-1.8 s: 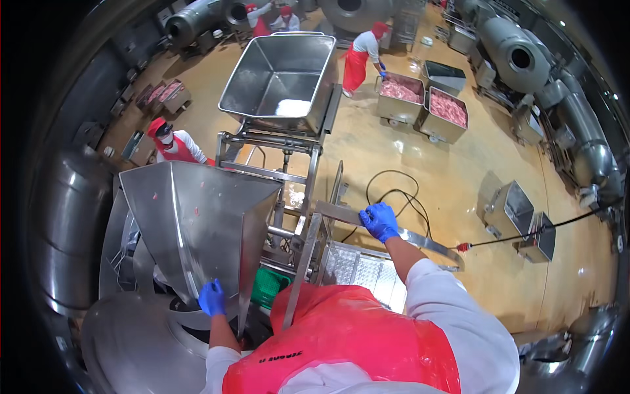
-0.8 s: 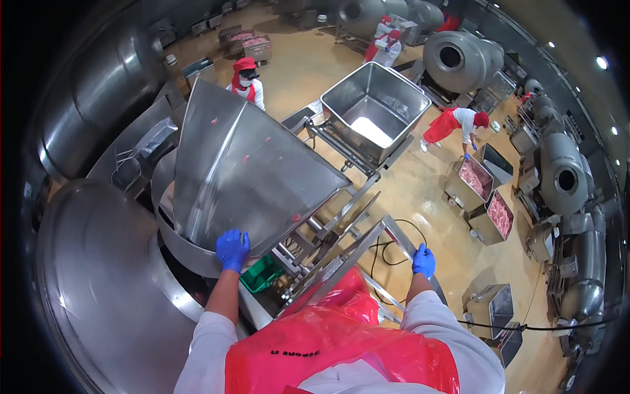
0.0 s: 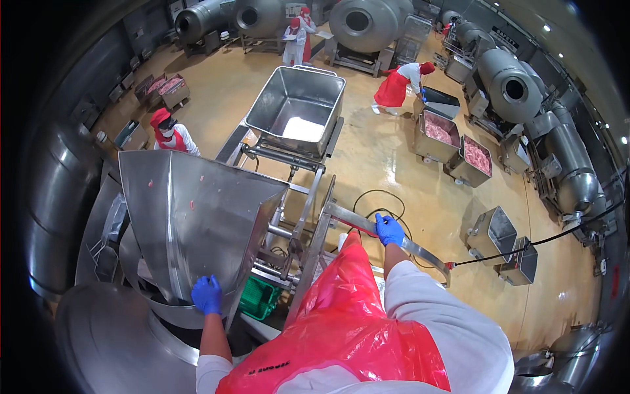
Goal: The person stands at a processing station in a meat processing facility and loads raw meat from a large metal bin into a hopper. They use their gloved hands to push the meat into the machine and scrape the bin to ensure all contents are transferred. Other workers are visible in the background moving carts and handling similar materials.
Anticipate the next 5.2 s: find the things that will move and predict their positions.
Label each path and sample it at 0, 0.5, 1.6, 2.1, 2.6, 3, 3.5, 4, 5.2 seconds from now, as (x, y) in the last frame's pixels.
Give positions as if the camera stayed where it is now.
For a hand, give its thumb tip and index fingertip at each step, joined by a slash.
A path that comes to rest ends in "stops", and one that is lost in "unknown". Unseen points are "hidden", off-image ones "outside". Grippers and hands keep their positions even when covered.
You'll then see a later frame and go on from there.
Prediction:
left hand: (211, 277)/(208, 283) (207, 270)/(204, 276) (210, 258)/(207, 265) (212, 256)/(209, 262) (214, 252)/(211, 258) (213, 246)/(210, 251) (213, 241)/(210, 246) (213, 234)/(210, 240) (215, 225)/(212, 231)
right hand: (377, 215)/(381, 223) (387, 203)/(386, 215) (382, 194)/(382, 205) unknown

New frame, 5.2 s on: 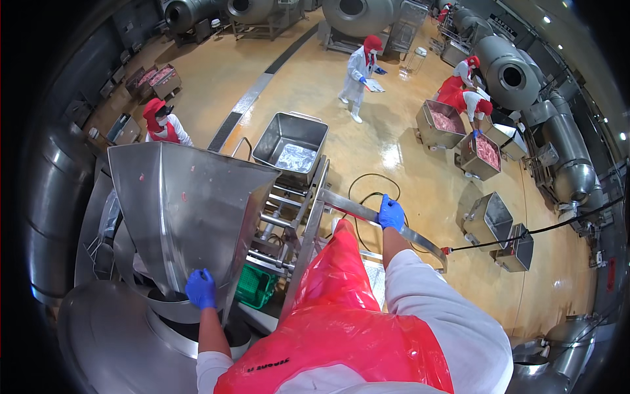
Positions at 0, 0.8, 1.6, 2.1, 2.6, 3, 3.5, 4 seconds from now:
left hand: (204, 270)/(201, 276) (205, 262)/(203, 269) (207, 257)/(205, 263) (209, 254)/(206, 260) (211, 255)/(209, 261) (212, 251)/(210, 258) (205, 251)/(203, 258) (205, 255)/(203, 260)
right hand: (385, 195)/(385, 205) (383, 189)/(384, 199) (374, 187)/(376, 197) (377, 184)/(379, 194) (377, 182)/(379, 193) (379, 182)/(383, 193) (373, 183)/(377, 193) (374, 185)/(377, 195)

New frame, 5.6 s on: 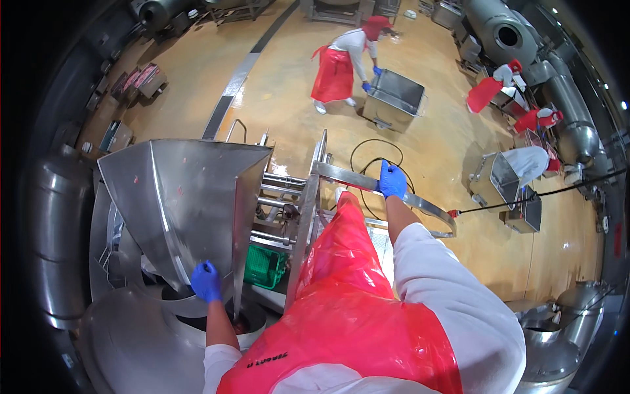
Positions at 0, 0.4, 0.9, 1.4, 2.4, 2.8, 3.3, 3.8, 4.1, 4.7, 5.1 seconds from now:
left hand: (206, 264)/(206, 270) (207, 262)/(207, 269) (209, 260)/(207, 266) (206, 259)/(204, 266) (202, 261)/(201, 267) (199, 261)/(199, 269) (199, 262)/(199, 270) (198, 262)/(199, 269) (199, 262)/(198, 271) (192, 260)/(190, 266) (199, 245)/(196, 252)
right hand: (383, 161)/(386, 171) (383, 161)/(386, 170) (384, 158)/(389, 170) (382, 156)/(388, 167) (377, 158)/(382, 171) (376, 160)/(379, 171) (375, 161)/(379, 172) (376, 160)/(379, 172) (376, 161)/(380, 173) (353, 161)/(358, 170) (354, 163)/(359, 173)

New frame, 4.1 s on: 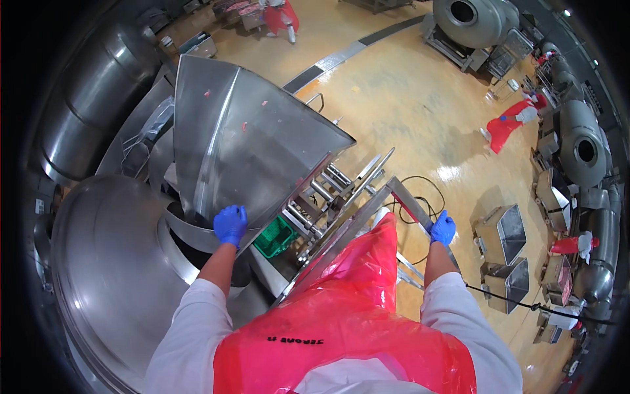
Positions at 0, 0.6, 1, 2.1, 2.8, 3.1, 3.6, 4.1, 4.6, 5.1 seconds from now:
left hand: (242, 207)/(236, 214) (235, 201)/(229, 205) (249, 192)/(241, 196) (242, 206)/(238, 213) (249, 205)/(242, 209) (250, 204)/(244, 208) (248, 203)/(244, 206) (243, 205)/(239, 210) stops
right hand: (444, 210)/(440, 221) (427, 200)/(425, 209) (428, 202)/(426, 212) (438, 206)/(438, 215) (442, 204)/(440, 216) (443, 204)/(441, 218) (440, 206)/(440, 216) stops

